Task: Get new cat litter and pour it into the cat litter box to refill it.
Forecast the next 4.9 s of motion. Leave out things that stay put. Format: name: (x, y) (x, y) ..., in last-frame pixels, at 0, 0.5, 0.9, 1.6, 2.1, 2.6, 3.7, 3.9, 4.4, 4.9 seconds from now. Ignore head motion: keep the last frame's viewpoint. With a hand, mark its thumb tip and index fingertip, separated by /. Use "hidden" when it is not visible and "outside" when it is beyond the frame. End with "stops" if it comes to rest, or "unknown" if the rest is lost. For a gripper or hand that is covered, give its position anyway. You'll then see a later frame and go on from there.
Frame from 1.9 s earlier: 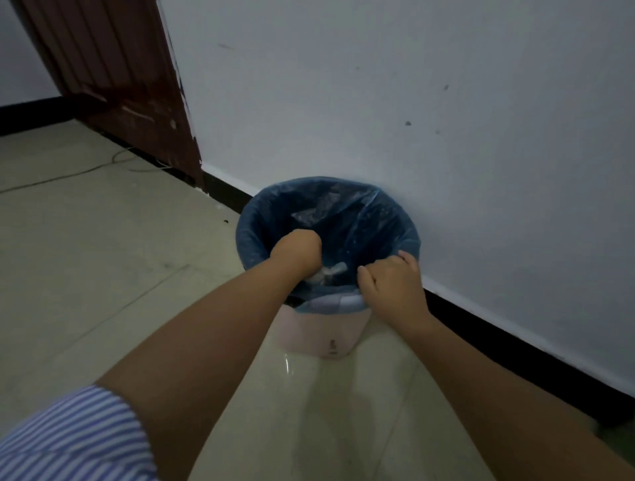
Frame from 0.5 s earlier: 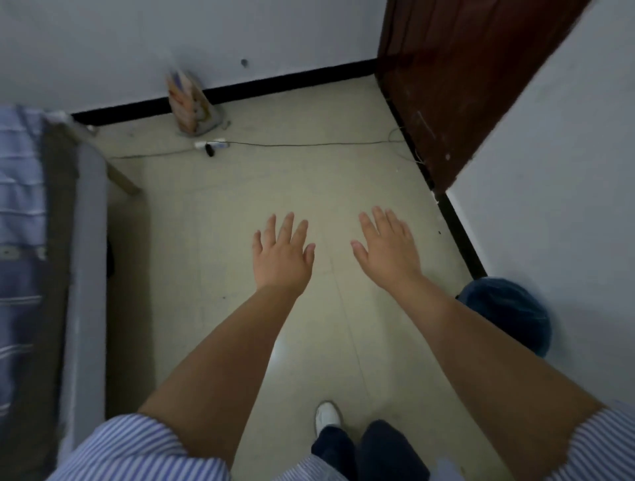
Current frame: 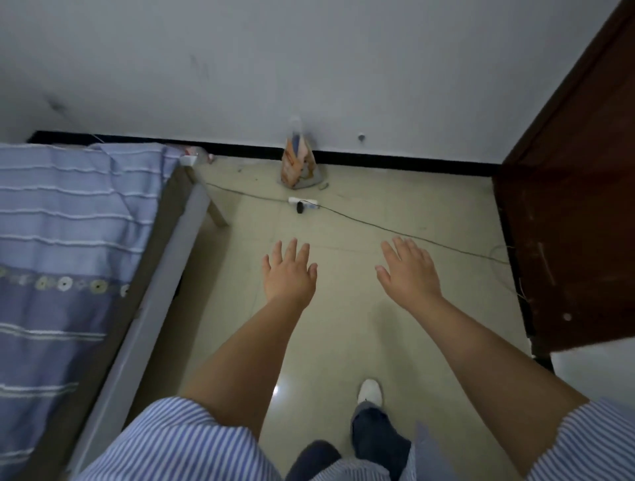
blue, white and orange cat litter bag: (299, 162) (299, 162) (299, 162) (300, 166) (300, 177) (297, 176) (326, 276) (320, 325) outside outside
left hand: (313, 259)/(304, 237) (257, 147)/(251, 137) (253, 106)/(252, 103) (281, 133)/(287, 132) (274, 141)/(274, 145) (273, 133)/(271, 138) (337, 211)/(336, 212) (336, 254)/(332, 253) (381, 464)/(379, 472) outside
right hand: (377, 262)/(383, 236) (307, 146)/(315, 156) (299, 106)/(301, 105) (305, 127)/(302, 126) (306, 140)/(303, 141) (307, 136)/(308, 141) (278, 257)/(286, 255) (261, 304)/(270, 304) outside outside

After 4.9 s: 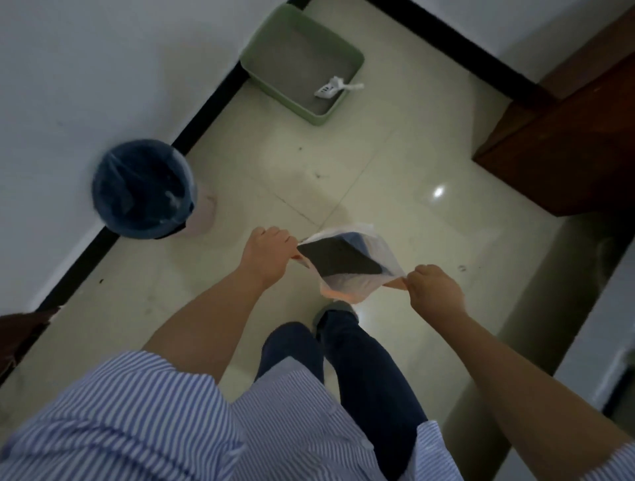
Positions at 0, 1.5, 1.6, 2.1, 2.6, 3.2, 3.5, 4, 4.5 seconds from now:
blue, white and orange cat litter bag: (349, 261) (411, 83) (414, 86) (403, 104) (418, 72) (388, 4) outside outside (349, 19)
left hand: (281, 256)/(278, 268) (378, 93)/(388, 75) (395, 101)/(405, 80) (394, 137)/(398, 130) (411, 76)/(394, 86) (370, 4)/(349, 8) outside outside (354, 43)/(340, 38)
right hand: (422, 321)/(420, 312) (456, 136)/(447, 121) (456, 138)/(447, 122) (460, 150)/(452, 134) (438, 111)/(440, 95) (410, 61)/(423, 52) (406, 57)/(413, 37) (408, 74)/(408, 85) (388, 74)/(389, 81)

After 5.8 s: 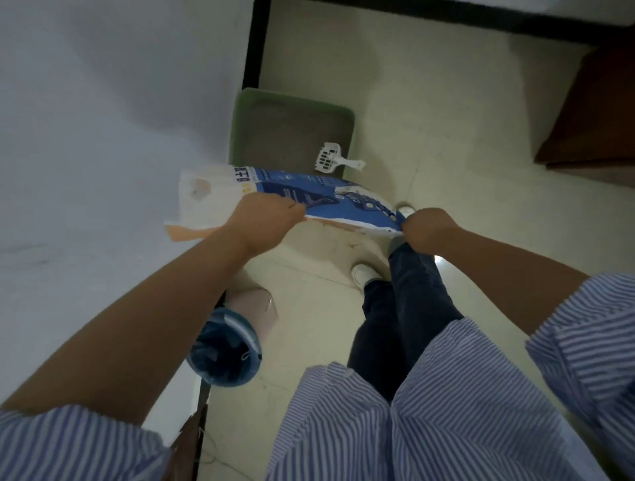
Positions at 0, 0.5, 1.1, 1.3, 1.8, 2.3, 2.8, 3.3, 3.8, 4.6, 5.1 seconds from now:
blue, white and orange cat litter bag: (293, 198) (323, 180) (334, 178) (344, 178) (352, 197) (344, 201) (337, 200) (336, 213) (324, 208) (324, 183) (284, 176)
left hand: (295, 212)/(293, 205) (282, 180)/(290, 172) (293, 173)/(302, 162) (305, 174)/(313, 161) (310, 181)/(315, 173) (299, 191)/(302, 184) (295, 191)/(299, 186) (292, 202)/(298, 197) (284, 196)/(289, 192) (282, 163)/(286, 158) (238, 163)/(245, 154)
right hand: (416, 231)/(416, 235) (435, 215)/(437, 216) (426, 236)/(430, 236) (430, 249)/(433, 251) (423, 262)/(430, 274) (418, 264)/(428, 276) (410, 260)/(418, 268) (410, 274)/(418, 280) (398, 264)/(406, 276) (395, 248)/(403, 255) (356, 232)/(368, 245)

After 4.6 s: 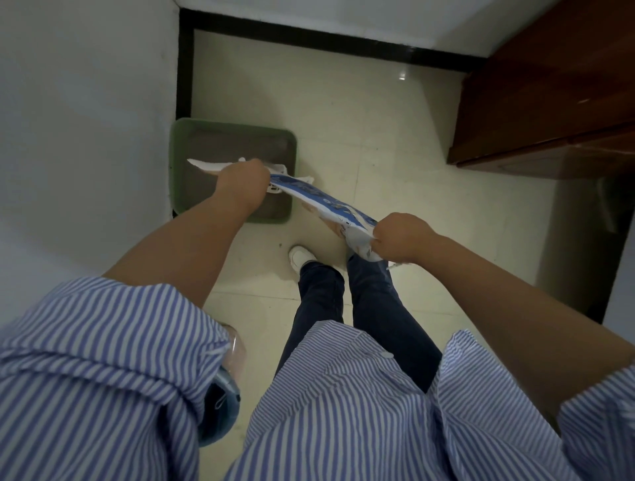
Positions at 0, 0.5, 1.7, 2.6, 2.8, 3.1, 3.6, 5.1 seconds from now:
blue, white and orange cat litter bag: (296, 191) (255, 189) (265, 182) (230, 207) (255, 209) (294, 206) (293, 184) (303, 181)
left hand: (250, 177)/(251, 174) (202, 183)/(207, 174) (216, 174)/(219, 166) (182, 204)/(189, 191) (212, 199)/(214, 198) (258, 195)/(261, 194) (254, 228)/(273, 210) (314, 186)/(307, 188)
right hand: (373, 240)/(379, 246) (336, 231)/(349, 242) (348, 225)/(362, 237) (312, 239)/(328, 247) (340, 246)/(345, 246) (388, 249)/(392, 244) (322, 194)/(328, 194) (369, 211)/(374, 176)

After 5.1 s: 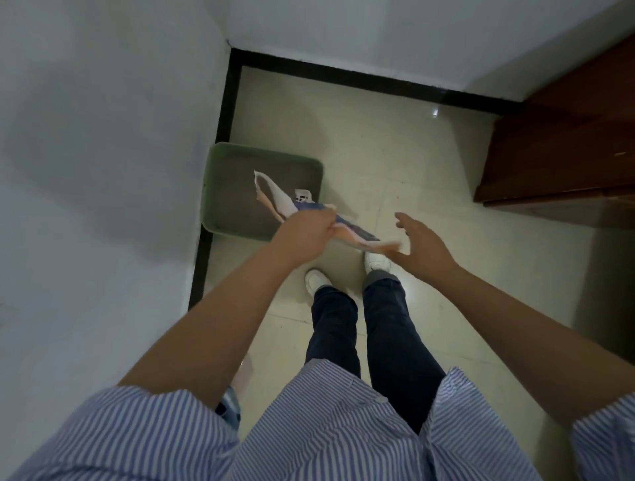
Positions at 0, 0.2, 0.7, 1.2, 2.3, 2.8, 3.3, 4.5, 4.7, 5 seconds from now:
blue, white and orange cat litter bag: (319, 213) (289, 217) (302, 281) outside outside outside outside outside outside outside
left hand: (330, 219)/(324, 220) (304, 235)/(307, 232) (270, 320)/(262, 305) outside outside outside outside outside outside outside
right hand: (383, 247)/(391, 213) (356, 244)/(362, 251) (359, 285)/(350, 286) outside outside outside outside outside outside outside

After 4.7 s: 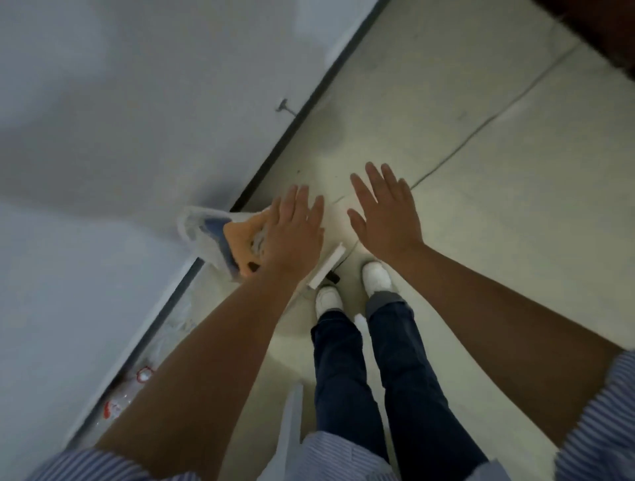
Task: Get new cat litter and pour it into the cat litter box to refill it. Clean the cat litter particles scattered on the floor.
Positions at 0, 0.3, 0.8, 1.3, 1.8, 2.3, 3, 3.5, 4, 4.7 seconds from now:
left hand: (323, 219)/(317, 181) (604, 239)/(619, 187) outside outside outside outside outside outside outside outside
right hand: (348, 209)/(354, 182) outside outside outside outside outside outside outside outside outside

